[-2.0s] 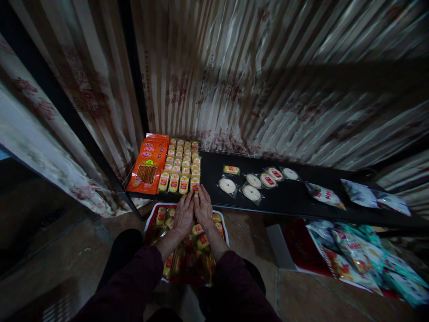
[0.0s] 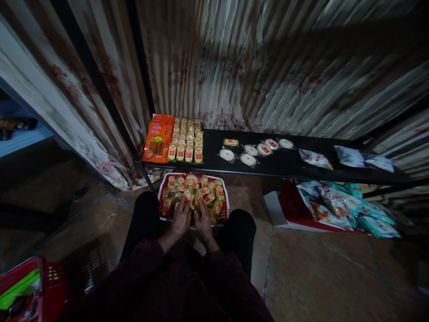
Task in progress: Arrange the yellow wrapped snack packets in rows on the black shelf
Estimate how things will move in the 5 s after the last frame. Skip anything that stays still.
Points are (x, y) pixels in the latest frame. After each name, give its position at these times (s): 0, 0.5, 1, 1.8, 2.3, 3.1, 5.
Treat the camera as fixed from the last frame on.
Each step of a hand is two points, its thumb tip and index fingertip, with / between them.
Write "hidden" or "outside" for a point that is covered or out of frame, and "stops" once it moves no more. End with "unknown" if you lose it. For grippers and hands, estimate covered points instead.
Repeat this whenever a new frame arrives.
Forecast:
yellow wrapped snack packet: (188, 199) (193, 198) (199, 198) (197, 196) (199, 193) (198, 192) (196, 196)
left hand: (189, 212)/(191, 201) (193, 213)/(198, 203) (197, 204)/(199, 200) (193, 206)/(193, 200) (196, 203)/(195, 196) (197, 200)/(196, 194) unknown
right hand: (196, 212)/(198, 201) (202, 208)/(200, 203) (204, 208)/(202, 202) (202, 206)/(200, 197) (202, 201)/(203, 194) (202, 204)/(200, 195) (199, 208)/(196, 198)

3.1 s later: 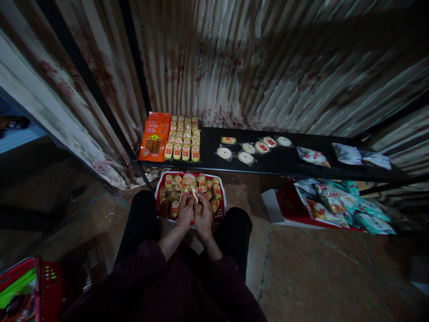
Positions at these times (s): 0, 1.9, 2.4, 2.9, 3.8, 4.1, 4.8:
yellow wrapped snack packet: (194, 191) (191, 195) (192, 194) (195, 200) (197, 195) (197, 195) (205, 173)
right hand: (197, 203)/(196, 194) (195, 208)/(192, 197) (194, 206)/(193, 198) (199, 205)/(198, 197) (198, 203)/(198, 198) (199, 202)/(199, 198) (205, 181)/(206, 176)

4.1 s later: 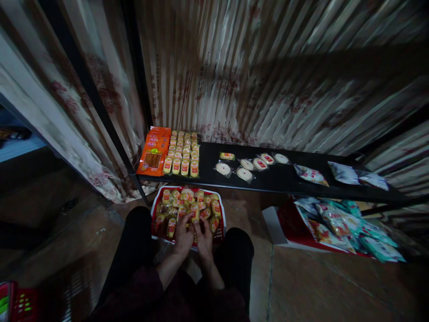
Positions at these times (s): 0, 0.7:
yellow wrapped snack packet: (194, 213) (203, 189)
left hand: (191, 224)/(194, 214) (198, 202)/(202, 191)
right hand: (196, 221)/(197, 216) (204, 198)/(205, 193)

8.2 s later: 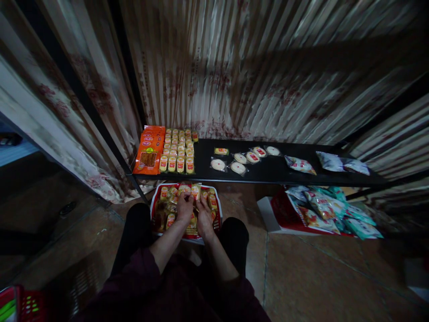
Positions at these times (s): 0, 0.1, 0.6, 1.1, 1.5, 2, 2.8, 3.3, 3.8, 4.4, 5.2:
yellow wrapped snack packet: (196, 192) (195, 192) (192, 193) (195, 196) (194, 199) (192, 195) (196, 203) (197, 193) (200, 187) (203, 174) (203, 157)
left hand: (191, 197)/(191, 195) (190, 197)/(191, 195) (193, 196)/(194, 196) (191, 196)/(192, 195) (192, 197)/(192, 197) (193, 199)/(193, 198) (196, 202)/(194, 199) (196, 200)/(194, 198) (196, 197)/(199, 192) (200, 183)/(201, 176) (203, 164)/(206, 160)
right hand: (198, 201)/(198, 193) (197, 201)/(197, 193) (195, 202)/(193, 194) (196, 203)/(197, 195) (198, 204)/(196, 197) (197, 205)/(194, 200) (200, 206)/(197, 200) (200, 202)/(199, 197) (203, 196)/(203, 192) (207, 179)/(205, 178) (207, 162)/(206, 162)

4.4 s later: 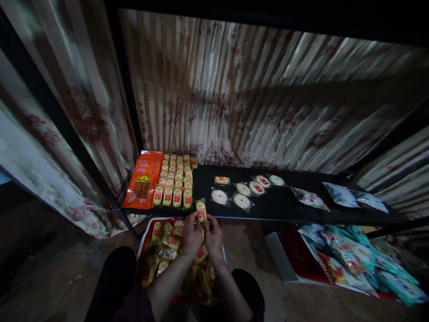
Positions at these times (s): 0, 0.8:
yellow wrapped snack packet: (201, 211) (202, 189)
left hand: (198, 223)/(200, 214) (202, 199)/(205, 194)
right hand: (206, 219)/(204, 216) (206, 196)/(205, 195)

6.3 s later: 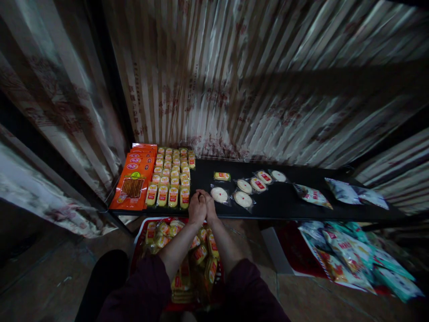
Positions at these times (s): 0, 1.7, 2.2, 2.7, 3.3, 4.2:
yellow wrapped snack packet: hidden (180, 261) (182, 263) (185, 261) (186, 252) (182, 260)
left hand: (201, 196)/(202, 193) (176, 275)/(180, 258) (177, 271)/(181, 258) (184, 276)/(184, 259) (183, 269)/(184, 252) (180, 268)/(177, 248)
right hand: (201, 199)/(195, 192) (187, 264)/(185, 256) (185, 269)/(184, 265) (188, 262)/(189, 252) (191, 255)/(188, 248) (193, 262)/(191, 251)

